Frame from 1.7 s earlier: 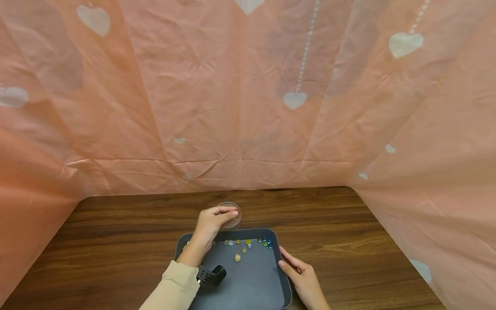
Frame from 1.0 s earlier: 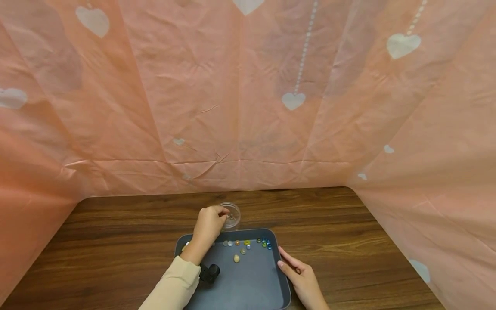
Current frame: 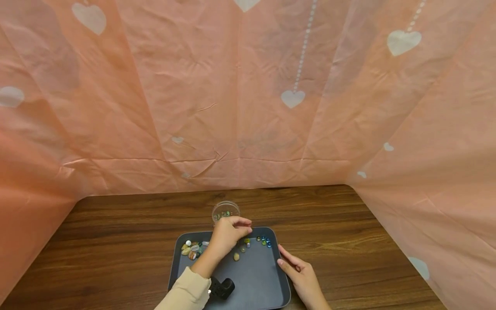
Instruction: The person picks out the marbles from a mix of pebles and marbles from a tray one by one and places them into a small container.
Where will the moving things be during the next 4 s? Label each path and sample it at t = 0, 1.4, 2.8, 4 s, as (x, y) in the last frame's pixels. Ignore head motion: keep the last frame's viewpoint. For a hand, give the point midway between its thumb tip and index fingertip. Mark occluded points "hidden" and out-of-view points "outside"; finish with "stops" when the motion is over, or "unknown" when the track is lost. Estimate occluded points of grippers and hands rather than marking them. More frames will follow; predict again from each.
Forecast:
green glass marble: (263, 243) (267, 247) (263, 231) hidden
left hand: (256, 227) (274, 245) (267, 229) (233, 215)

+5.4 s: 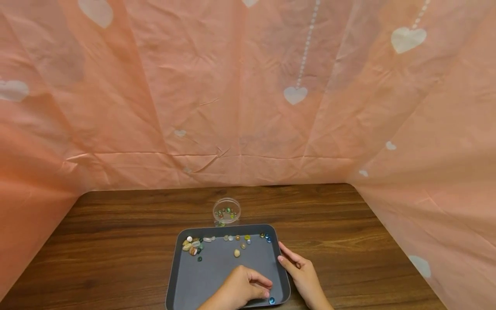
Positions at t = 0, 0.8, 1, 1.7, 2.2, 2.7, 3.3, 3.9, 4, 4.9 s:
blue glass marble: (272, 301) (280, 298) (279, 299) (271, 262) (245, 224) hidden hidden hidden hidden hidden
left hand: (276, 291) (287, 298) (286, 299) (275, 260) (248, 222) (233, 210) (242, 213) (271, 239) (272, 240) (278, 245)

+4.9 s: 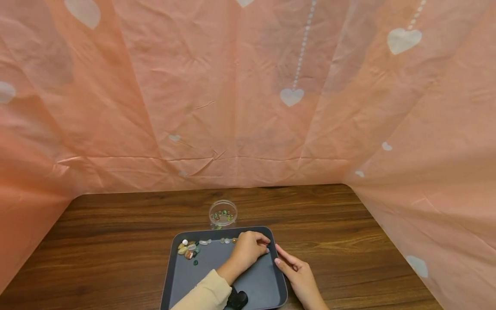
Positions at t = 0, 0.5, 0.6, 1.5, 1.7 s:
blue glass marble: (267, 247) (268, 243) (267, 236) hidden hidden
left hand: (274, 247) (275, 241) (272, 235) (230, 209) (230, 211)

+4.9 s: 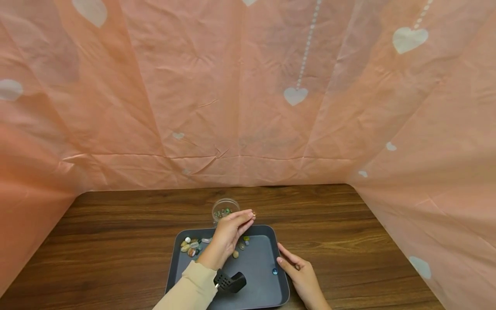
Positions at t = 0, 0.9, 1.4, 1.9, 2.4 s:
blue glass marble: (274, 271) (274, 271) (274, 271) (274, 271) (256, 301)
left hand: (256, 213) (231, 209) (249, 244) (266, 296) (267, 300)

